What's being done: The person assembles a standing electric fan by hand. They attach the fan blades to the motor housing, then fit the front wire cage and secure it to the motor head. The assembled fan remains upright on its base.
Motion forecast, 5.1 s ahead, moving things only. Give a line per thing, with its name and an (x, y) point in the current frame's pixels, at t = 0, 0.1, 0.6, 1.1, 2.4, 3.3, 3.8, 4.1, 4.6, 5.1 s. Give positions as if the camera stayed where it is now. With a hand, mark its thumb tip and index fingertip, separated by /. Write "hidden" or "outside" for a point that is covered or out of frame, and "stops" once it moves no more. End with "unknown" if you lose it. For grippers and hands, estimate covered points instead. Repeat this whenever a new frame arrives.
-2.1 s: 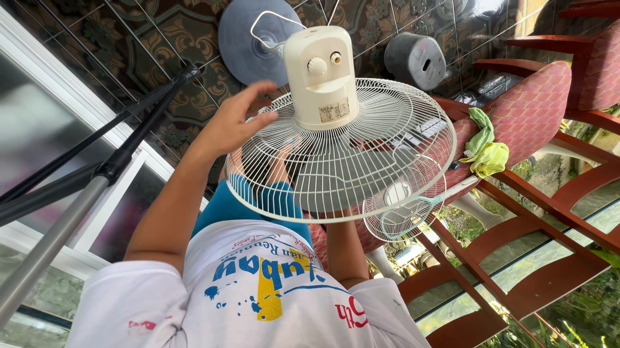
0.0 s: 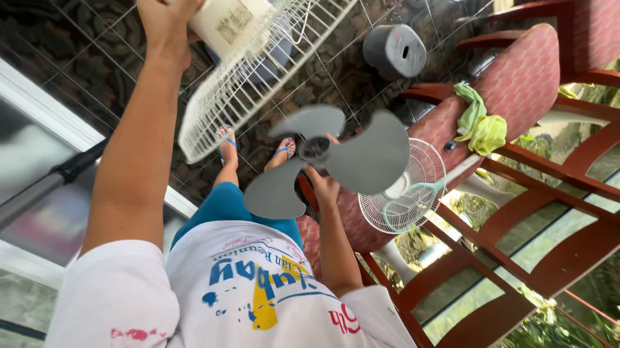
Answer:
standing fan with cream motor and rear cage: (247, 39) (251, 31) (270, 53) (288, 65) (261, 85) stops
gray three-blade fan propeller: (316, 150) (310, 130) (302, 94) (319, 101) (292, 125) (276, 132) (289, 133) (297, 137) (293, 132) (286, 128)
left hand: outside outside (233, 9)/outside (263, 27)/(236, 4) (232, 166)/(232, 155) (265, 136)/(264, 117) (237, 191)/(242, 172) (153, 78)/(153, 66) (225, 25)/(224, 17) (226, 25)/(214, 12)
right hand: (306, 159)/(329, 136) (298, 150)/(326, 117) (294, 119)/(317, 94) (312, 123)/(330, 113) (283, 142)/(297, 118) (298, 148)/(309, 127) (308, 148)/(328, 133) (308, 151)/(327, 140) (313, 149)/(327, 140) (316, 147)/(321, 138)

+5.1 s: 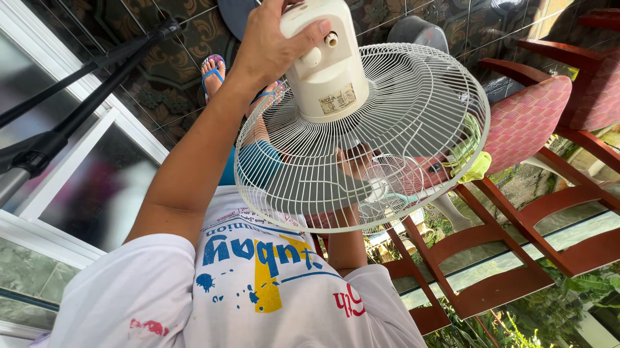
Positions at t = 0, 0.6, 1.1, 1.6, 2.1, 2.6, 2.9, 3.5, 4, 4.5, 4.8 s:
standing fan with cream motor and rear cage: (334, 102) (336, 103) (335, 101) (333, 103) (332, 102) (329, 103) (328, 104) (339, 90) (342, 95) stops
gray three-blade fan propeller: (341, 147) (342, 147) (342, 146) (340, 147) (336, 146) (335, 145) (332, 145) (346, 131) (341, 136) stops
white front wire cage: (382, 190) (382, 190) (382, 190) (382, 190) (382, 190) (382, 190) (382, 190) (382, 190) (382, 190) (382, 190) (396, 181)
left hand: (325, 27)/(310, 0) (326, 27)/(307, 4) (323, 26)/(307, 3) (324, 28)/(305, 4) (324, 25)/(304, 3) (324, 26)/(309, 4) (322, 30)/(303, 5) (320, 29)/(317, 6) (398, 229)/(399, 224) (379, 203)/(377, 199) (375, 199)/(372, 193)
right hand: (340, 152)/(350, 147) (337, 153)/(343, 150) (335, 152)/(361, 141) (334, 150)/(362, 142) (320, 151)/(354, 146) (314, 147)/(339, 146) (313, 146)/(348, 139) (342, 136)/(367, 123) (356, 158)/(373, 148) (365, 205)/(366, 211) (363, 197)/(357, 197)

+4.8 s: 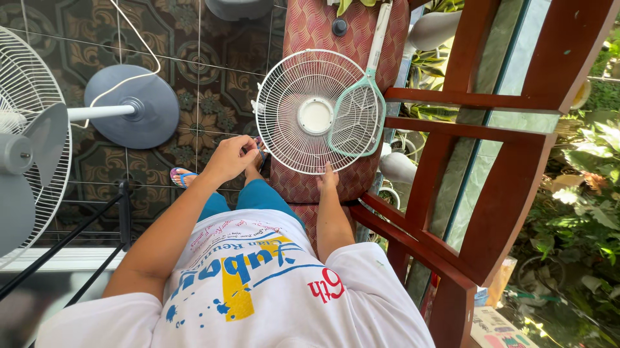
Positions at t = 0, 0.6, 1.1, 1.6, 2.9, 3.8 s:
white front wire cage: (317, 113) (290, 107) (228, 121) (106, 113) (223, 106) (226, 106)
left hand: (257, 152)/(253, 149) (245, 152)/(255, 136) (201, 171)/(203, 172) (91, 160)/(66, 159) (219, 177)/(226, 176) (215, 168)/(225, 163)
right hand: (328, 158)/(334, 163) (342, 149)/(340, 139) (323, 127)/(308, 128) (296, 66)/(289, 64) (295, 101)/(304, 82) (270, 36)/(259, 34)

